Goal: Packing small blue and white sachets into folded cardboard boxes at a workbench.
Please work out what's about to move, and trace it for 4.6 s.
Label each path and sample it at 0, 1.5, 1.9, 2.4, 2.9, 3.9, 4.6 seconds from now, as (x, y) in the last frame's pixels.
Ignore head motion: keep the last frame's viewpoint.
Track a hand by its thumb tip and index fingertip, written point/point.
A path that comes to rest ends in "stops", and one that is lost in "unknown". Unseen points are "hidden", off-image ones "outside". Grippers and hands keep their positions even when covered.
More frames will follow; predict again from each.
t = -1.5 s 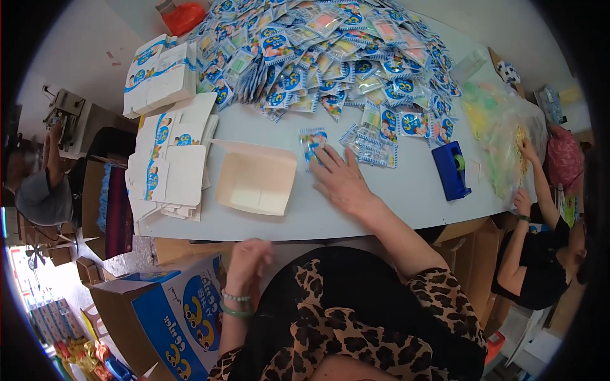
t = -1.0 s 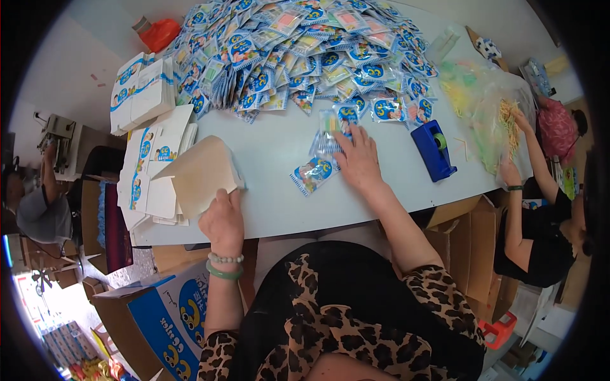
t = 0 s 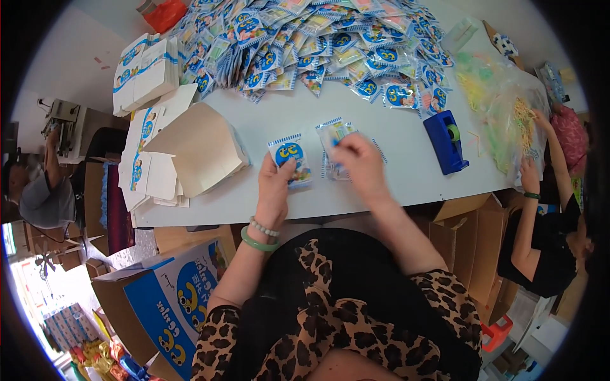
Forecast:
stack of blue and white sachets: (290, 160) (295, 176) (297, 178) stops
left hand: (296, 161)/(294, 154) (292, 168)/(292, 160) (295, 170)/(295, 164) (300, 170)/(302, 162) stops
right hand: (337, 149)/(339, 149) (358, 151)/(364, 139) (373, 157)/(368, 144) (362, 169)/(359, 156) (330, 167)/(341, 144) (350, 151)/(347, 133) (348, 161)/(353, 154)

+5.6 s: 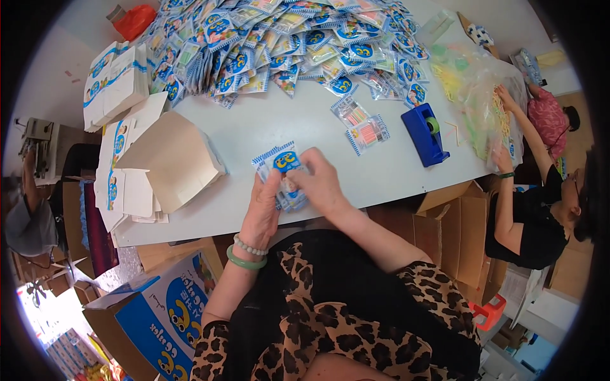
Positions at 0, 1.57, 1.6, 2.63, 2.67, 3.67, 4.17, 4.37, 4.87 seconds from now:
stack of blue and white sachets: (283, 176) (274, 173) (275, 172) (270, 188) stops
left hand: (279, 173)/(283, 163) (264, 170)/(269, 160) (265, 169)/(270, 159) (262, 184)/(266, 173) (263, 184)/(266, 173) stops
right hand: (289, 178)/(296, 170) (393, 68)/(404, 64) (395, 72)/(407, 70) (353, 149)/(347, 144) (345, 152)/(338, 147) (345, 165)/(348, 148) (316, 155)/(315, 137) (321, 130)/(332, 108) (313, 150)/(319, 134)

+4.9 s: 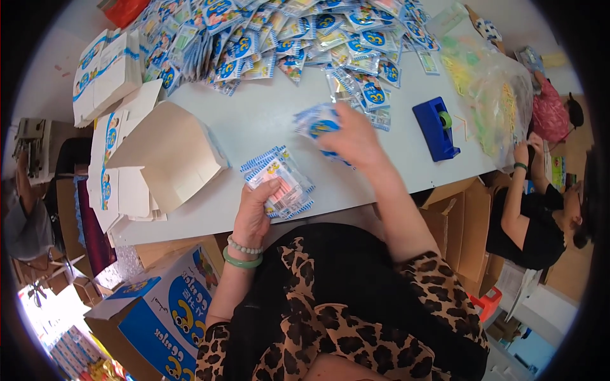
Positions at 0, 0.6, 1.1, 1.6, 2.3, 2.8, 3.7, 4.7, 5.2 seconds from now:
open white cardboard box: (175, 156) (175, 156) (175, 156) (174, 133) (171, 142) (179, 144) stops
stack of blue and white sachets: (278, 183) (286, 176) (204, 204) (196, 149) (197, 155) (192, 159) stops
stack of blue and white sachets: hidden hidden hidden hidden hidden hidden (370, 144) (296, 172) (260, 190)
left hand: (276, 180)/(279, 165) (285, 166)/(282, 151) (208, 202)/(200, 169) (204, 148)/(179, 145) (196, 166)/(186, 143) (283, 188)/(282, 177) (286, 156)/(279, 147) (295, 160)/(294, 148) (256, 182)/(255, 169)
right hand: (324, 140)/(330, 123) (306, 173)/(302, 139) (256, 188)/(229, 140) (235, 164)/(218, 167) (276, 132)/(262, 115) (339, 118)/(338, 108) (372, 147)/(376, 147) (339, 131)/(346, 114) (302, 156)/(295, 147)

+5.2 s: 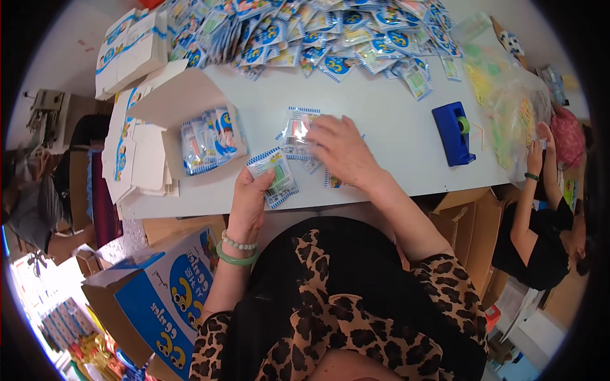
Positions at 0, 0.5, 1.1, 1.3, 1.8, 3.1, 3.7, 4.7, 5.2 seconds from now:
stack of blue and white sachets: (274, 177) (277, 183) (275, 183) (293, 180) (278, 180) (283, 185) (292, 165) (286, 184) (285, 182)
left hand: (270, 169)/(271, 156) (273, 175)/(275, 163) (273, 175)/(274, 163) (278, 172)/(283, 159) (274, 171)/(274, 159) (282, 176)/(280, 163) (286, 159)/(292, 146) (282, 170)/(284, 164) (282, 171)/(283, 164)
right hand: (318, 147)/(312, 138) (300, 118)/(316, 117) (353, 185)/(355, 173) (302, 176)/(302, 166) (328, 125)/(335, 123) (302, 155)/(318, 148) (297, 165)/(304, 148) (344, 138)/(355, 114) (358, 169)/(362, 150)

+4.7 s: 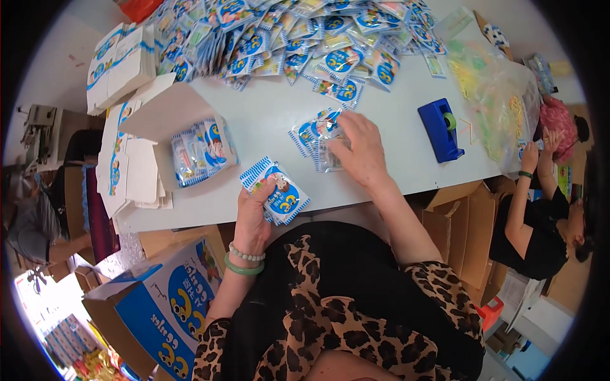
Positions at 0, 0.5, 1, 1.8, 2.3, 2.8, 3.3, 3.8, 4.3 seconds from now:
stack of blue and white sachets: (275, 191) (275, 189) (278, 189) (278, 186) (279, 186) (281, 184) (278, 176) (275, 197) (265, 195)
left hand: (271, 178)/(273, 171) (271, 179)/(272, 171) (275, 178)/(275, 170) (280, 178)/(276, 165) (282, 180)/(278, 165) (283, 176)/(280, 164) (273, 167)/(278, 156) (278, 192)/(275, 175) (265, 189)/(265, 174)
right hand: (331, 143)/(340, 118) (346, 172)/(349, 153) (342, 169)/(347, 146) (344, 145)/(351, 142) (354, 159)/(360, 154) (333, 142)/(334, 132) (286, 179)/(290, 168) (338, 80)/(329, 54) (345, 152)/(326, 127)

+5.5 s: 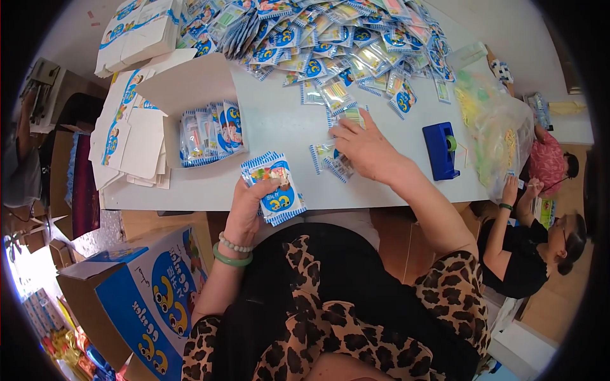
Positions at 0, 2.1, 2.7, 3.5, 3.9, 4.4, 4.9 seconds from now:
stack of blue and white sachets: (274, 189) (275, 188) (295, 170) (218, 125) (217, 119) (208, 120) (213, 118)
left hand: (277, 180)/(276, 165) (277, 180)/(275, 165) (288, 165)/(274, 141) (219, 120)/(170, 107) (222, 127)/(180, 103) (220, 138)/(214, 113) (227, 139)/(223, 114)
right hand: (354, 154)/(347, 150) (351, 160)/(359, 131) (292, 178)/(299, 145) (240, 140)/(240, 115) (234, 139)/(233, 128) (236, 139)/(224, 122) (230, 109)/(227, 93)

